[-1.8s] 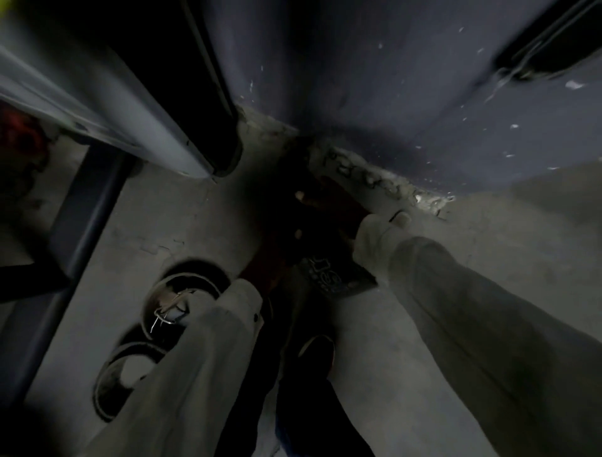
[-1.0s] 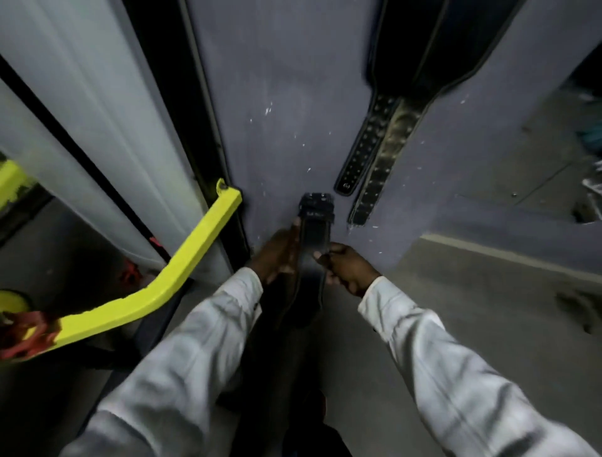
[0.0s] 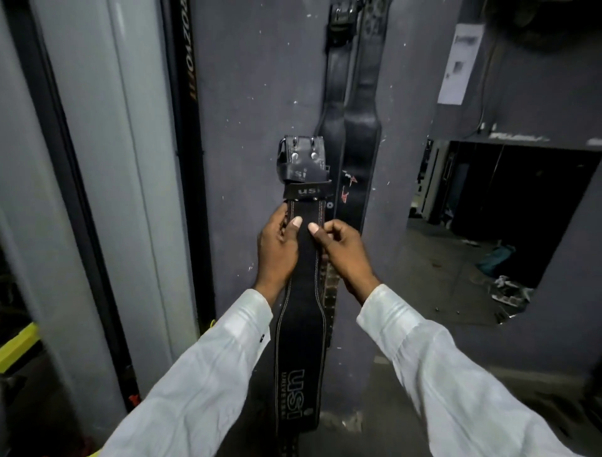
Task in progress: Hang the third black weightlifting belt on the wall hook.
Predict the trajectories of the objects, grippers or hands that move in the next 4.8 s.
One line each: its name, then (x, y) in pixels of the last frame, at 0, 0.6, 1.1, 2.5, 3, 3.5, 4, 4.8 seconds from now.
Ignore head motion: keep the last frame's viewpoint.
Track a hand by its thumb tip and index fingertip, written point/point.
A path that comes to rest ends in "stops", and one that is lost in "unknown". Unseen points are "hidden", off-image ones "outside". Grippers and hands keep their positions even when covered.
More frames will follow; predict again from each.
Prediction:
black USI leather weightlifting belt: (303, 325) (328, 285) (331, 278) (337, 249) (352, 255) (349, 274) (351, 261) (358, 251)
left hand: (298, 217)/(291, 201) (323, 184)/(305, 155) (318, 166)/(296, 138) (325, 125)/(301, 102) (356, 151)/(342, 121) (359, 226)/(362, 211) (355, 245)/(348, 227) (338, 302)/(337, 287)
right hand: (311, 225)/(317, 240) (327, 221)/(330, 233) (328, 240)/(329, 241) (351, 312)/(347, 293) (364, 193)/(357, 195) (381, 161)/(392, 142) (393, 146)/(405, 126) (405, 139)/(416, 121)

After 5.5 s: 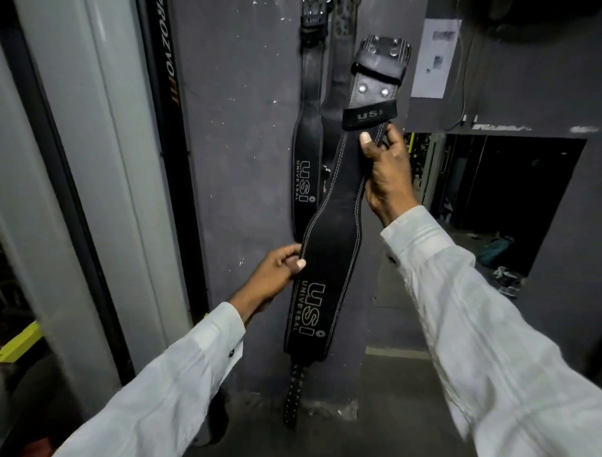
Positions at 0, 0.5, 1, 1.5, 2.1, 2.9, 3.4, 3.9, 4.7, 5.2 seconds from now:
black USI leather weightlifting belt: (331, 243) (328, 271) (344, 306) (352, 302) (314, 273) (282, 162) (284, 143) (285, 143) (281, 143) (280, 146)
left hand: (303, 267)/(314, 256) (323, 77)/(331, 98) (341, 128)/(331, 117) (354, 135)/(342, 119) (313, 143)/(301, 129) (281, 33)/(272, 21) (278, 1)/(273, 13) (277, 4)/(278, 12) (283, 84)/(275, 58) (282, 119)/(275, 99)
right hand: (357, 140)/(366, 120) (332, 171)/(335, 152) (382, 149)/(377, 166) (369, 127)/(378, 134) (327, 141)/(335, 123) (289, 34)/(293, 41) outside outside/(295, 2) (283, 84)/(293, 72) (285, 119)/(292, 111)

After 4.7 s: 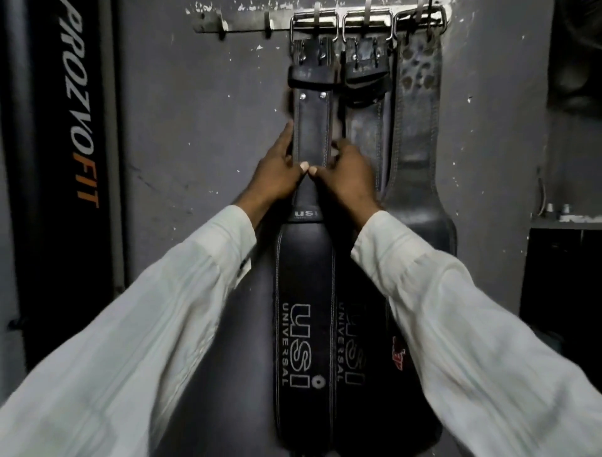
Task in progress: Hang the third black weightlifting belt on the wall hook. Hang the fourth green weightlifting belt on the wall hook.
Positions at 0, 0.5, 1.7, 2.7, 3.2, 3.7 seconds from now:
black USI leather weightlifting belt: (305, 278) (305, 288) (307, 300) (304, 312) (294, 393) outside
left hand: (309, 171)/(292, 129) (306, 231)/(292, 196) (302, 391)/(292, 359) (294, 415)/(287, 446) outside unknown
right hand: (308, 171)/(325, 150) (311, 230)/(322, 215) (316, 381)/(332, 365) outside outside unknown

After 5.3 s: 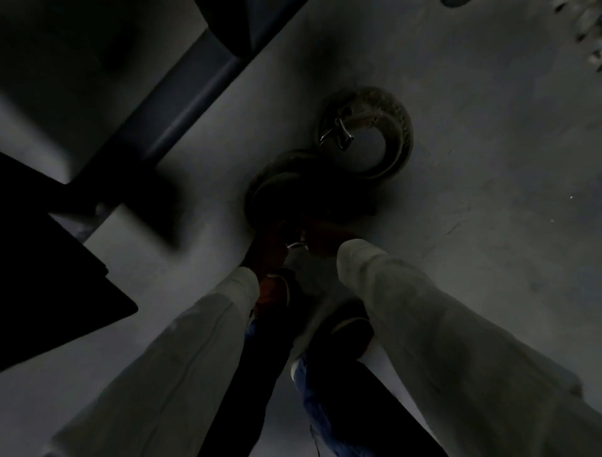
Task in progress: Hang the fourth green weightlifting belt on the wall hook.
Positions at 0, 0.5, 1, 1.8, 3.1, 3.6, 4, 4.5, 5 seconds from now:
olive green canvas weightlifting belt: (292, 203) (308, 227) (331, 262) hidden hidden hidden hidden hidden hidden

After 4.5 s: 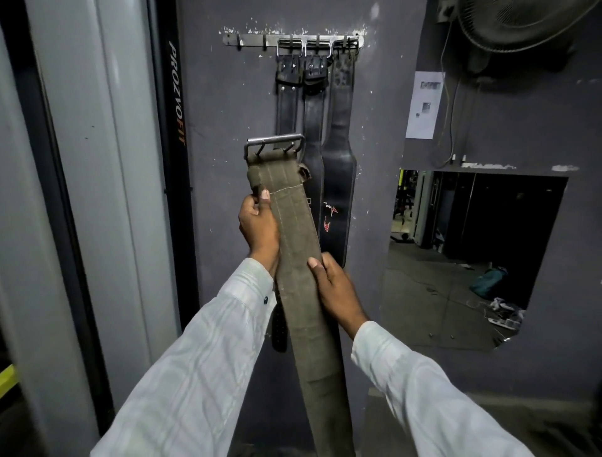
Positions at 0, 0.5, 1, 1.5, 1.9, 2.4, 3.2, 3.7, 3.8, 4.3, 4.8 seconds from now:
olive green canvas weightlifting belt: (307, 306) (307, 304) (294, 303) (285, 303) (296, 308) (303, 323) (322, 322) (322, 315) (323, 312) (323, 312) (323, 328)
left hand: (263, 191)/(270, 200) (267, 177)/(273, 186) (256, 175)/(258, 191) (268, 168)/(270, 185) (298, 192)/(300, 199) (299, 245)/(303, 234) (311, 325)/(318, 313) (306, 343)/(313, 340) (306, 348)/(309, 344) (312, 353)/(311, 358) (305, 179)/(326, 198)
right hand: (310, 261)/(311, 273) (312, 291)/(306, 279) (306, 301)/(300, 295) (294, 275)/(290, 270) (318, 194)/(313, 196) (322, 207)/(321, 214) (351, 199)/(353, 205) (348, 190)/(349, 196) (353, 190)/(354, 197) (350, 189)/(352, 193) (345, 208)/(342, 209)

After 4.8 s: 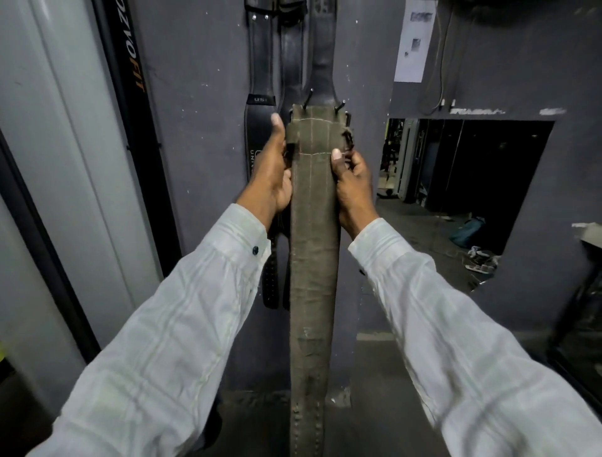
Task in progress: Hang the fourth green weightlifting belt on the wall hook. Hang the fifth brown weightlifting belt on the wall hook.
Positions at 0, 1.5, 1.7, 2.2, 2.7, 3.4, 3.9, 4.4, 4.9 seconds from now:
olive green canvas weightlifting belt: (313, 283) (341, 296) (333, 291) (276, 238) (239, 160) (240, 133) (236, 124) (225, 130) (231, 148)
left hand: (285, 120)/(311, 142) (312, 159)/(313, 169) (301, 159)/(294, 160) (255, 126)/(245, 117) (221, 27)/(212, 15) outside (227, 35)/(219, 16) (234, 141)/(230, 131) (217, 284)/(218, 281)
right hand: (332, 155)/(329, 156) (337, 163)/(343, 166) (329, 160)/(331, 157) (282, 123)/(288, 122) (243, 23)/(254, 24) outside (231, 25)/(229, 12) (233, 140)/(233, 127) (234, 273)/(231, 266)

